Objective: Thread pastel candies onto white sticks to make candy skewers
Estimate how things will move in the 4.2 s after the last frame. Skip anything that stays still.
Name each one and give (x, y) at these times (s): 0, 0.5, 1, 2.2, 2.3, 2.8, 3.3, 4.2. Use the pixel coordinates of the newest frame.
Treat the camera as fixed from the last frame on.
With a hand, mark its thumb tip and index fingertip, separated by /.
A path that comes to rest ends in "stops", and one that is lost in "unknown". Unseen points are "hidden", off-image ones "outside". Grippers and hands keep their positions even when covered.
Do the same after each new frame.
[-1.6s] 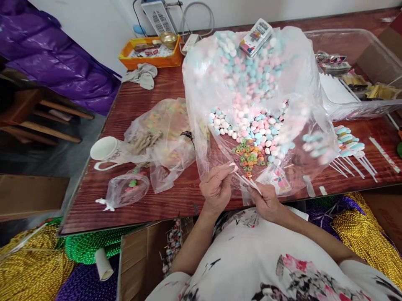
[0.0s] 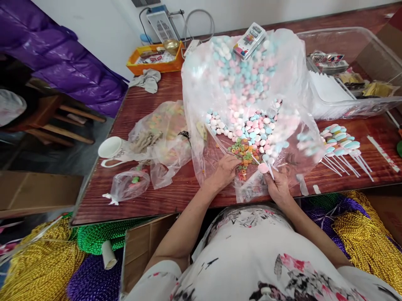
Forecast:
pink round candy: (263, 168) (259, 171) (249, 176) (255, 174) (251, 177) (249, 178) (261, 166) (251, 177)
thin white sticks: (269, 171) (265, 175) (251, 180) (259, 177) (255, 180) (254, 182) (266, 172) (257, 180)
small ring candy: hidden hidden (231, 168) (235, 161) (234, 167) (236, 169) hidden hidden
left hand: (235, 165)/(242, 165) (235, 165)/(239, 166) (230, 170)/(229, 169) (235, 163)/(233, 161) (234, 166)/(235, 163) (239, 170)/(239, 167) (228, 167)/(232, 166) (229, 175)/(235, 172)
right hand: (264, 173)/(264, 181) (262, 177)/(258, 179) (258, 185)/(248, 185) (261, 181)/(255, 184) (260, 184)/(252, 185) (254, 184)/(250, 189) (261, 173)/(260, 181) (256, 183)/(252, 187)

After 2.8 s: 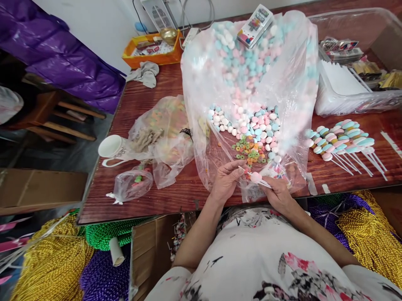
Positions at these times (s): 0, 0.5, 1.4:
pink round candy: (256, 177) (268, 165) (258, 176)
thin white sticks: (261, 181) (273, 171) (263, 180)
left hand: (246, 170)/(246, 166) (233, 166)/(237, 164) (234, 174)/(241, 171)
right hand: (262, 184)/(257, 189) (269, 172)/(267, 181) (263, 182)/(259, 186)

